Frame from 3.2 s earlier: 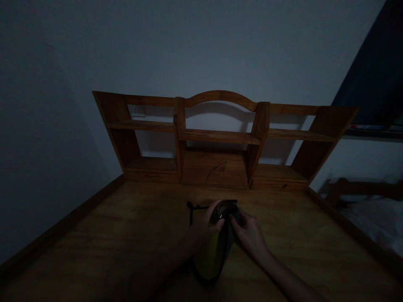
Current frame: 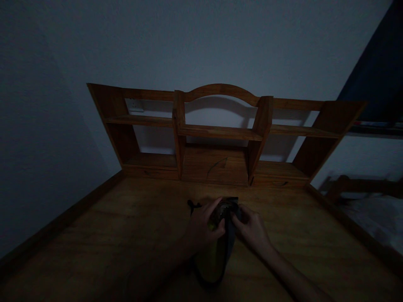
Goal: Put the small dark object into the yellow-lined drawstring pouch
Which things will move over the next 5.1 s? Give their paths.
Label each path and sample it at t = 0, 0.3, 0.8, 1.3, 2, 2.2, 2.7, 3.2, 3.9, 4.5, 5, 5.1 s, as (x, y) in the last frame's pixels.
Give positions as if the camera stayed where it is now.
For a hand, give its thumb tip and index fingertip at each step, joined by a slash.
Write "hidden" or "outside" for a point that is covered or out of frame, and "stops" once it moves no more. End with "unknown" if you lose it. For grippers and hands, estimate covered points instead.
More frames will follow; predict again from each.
left hand: (222, 222)/(222, 198) (223, 228)/(225, 202) (224, 224)/(223, 198) (223, 222)/(222, 200) (226, 222)/(223, 201) (228, 221)/(222, 200) (224, 224)/(226, 205) (227, 227)/(228, 210) (223, 218)/(223, 202) stops
right hand: (233, 213)/(230, 211) (232, 218)/(228, 211) (233, 215)/(229, 211) (234, 212)/(231, 209) (234, 215)/(232, 208) (236, 210)/(232, 208) (233, 215)/(231, 209) (233, 221)/(228, 210) (232, 214)/(229, 211) (235, 212)/(233, 206) (233, 213)/(230, 203) (232, 215)/(229, 205)

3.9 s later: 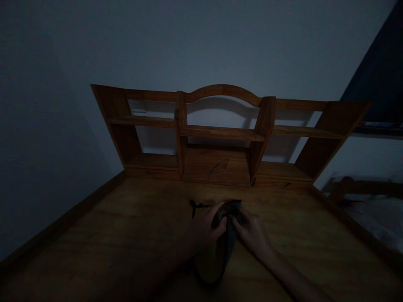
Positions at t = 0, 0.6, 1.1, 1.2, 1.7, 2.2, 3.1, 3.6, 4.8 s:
gray and yellow cloth pouch: (215, 245) (217, 242) (217, 242) (216, 243) (216, 245) (220, 237) (224, 230) (224, 233) (227, 230)
left hand: (225, 220)/(226, 203) (227, 216)/(226, 202) (227, 221)/(225, 204) (228, 222)/(225, 204) (225, 221)/(225, 207) (217, 202)/(221, 204) (232, 227)/(226, 203) (235, 235)/(231, 209) (231, 229)/(228, 207)
right hand: (234, 216)/(231, 212) (238, 214)/(235, 207) (236, 215)/(233, 204) (234, 217)/(231, 206) (236, 218)/(230, 215) (237, 208)/(232, 203) (237, 214)/(235, 201) (240, 211)/(232, 205) (236, 218)/(231, 211)

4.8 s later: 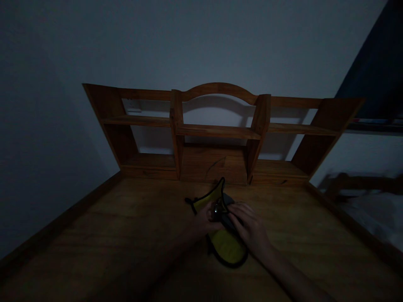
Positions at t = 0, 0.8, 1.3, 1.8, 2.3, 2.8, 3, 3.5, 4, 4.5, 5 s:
gray and yellow cloth pouch: (223, 228) (221, 217) (223, 217) (224, 212) (224, 212) (223, 211) stops
left hand: (227, 227)/(224, 205) (225, 225)/(219, 201) (224, 220)/(217, 200) (227, 224)/(222, 205) (228, 230)/(224, 212) (227, 230)/(225, 218) (227, 226)/(224, 212) (226, 226)/(219, 211) (226, 223)/(220, 209) (226, 226)/(222, 213) (224, 220)/(221, 207)
right hand: (232, 216)/(227, 210) (228, 228)/(216, 209) (225, 230)/(218, 211) (225, 233)/(217, 209) (228, 230)/(220, 223) (225, 231)/(222, 221) (224, 231)/(219, 214) (230, 232)/(225, 219) (231, 235)/(222, 210) (232, 228)/(222, 212) (230, 230)/(219, 208)

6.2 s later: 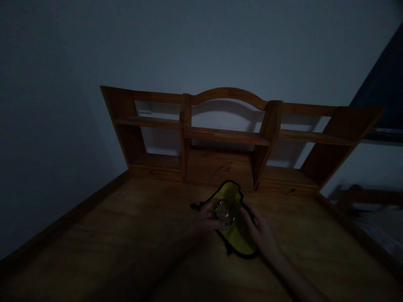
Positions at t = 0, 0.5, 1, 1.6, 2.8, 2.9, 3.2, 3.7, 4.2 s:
right hand: (245, 212)/(241, 201) (250, 212)/(246, 207) (245, 219)/(242, 213) (240, 219)/(232, 214) (237, 217)/(234, 205) (239, 215)/(234, 205) (243, 213)/(236, 206) (242, 213)/(236, 206) (237, 218)/(236, 207)

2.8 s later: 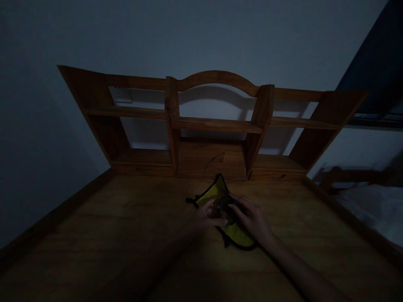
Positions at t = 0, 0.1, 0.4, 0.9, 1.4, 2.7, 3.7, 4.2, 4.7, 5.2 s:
right hand: (233, 207)/(229, 196) (235, 205)/(230, 195) (239, 203)/(231, 196) (238, 203)/(231, 196) (233, 208)/(232, 197) (240, 201)/(233, 200) (236, 204)/(234, 200) (240, 203)/(233, 199) (239, 202)/(237, 201) (242, 201)/(239, 202)

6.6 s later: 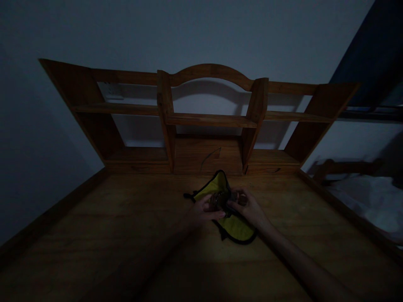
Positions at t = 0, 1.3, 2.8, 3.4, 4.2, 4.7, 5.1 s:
right hand: (230, 202)/(233, 194) (227, 209)/(231, 201) (228, 206)/(229, 204) (230, 208)/(229, 202) stops

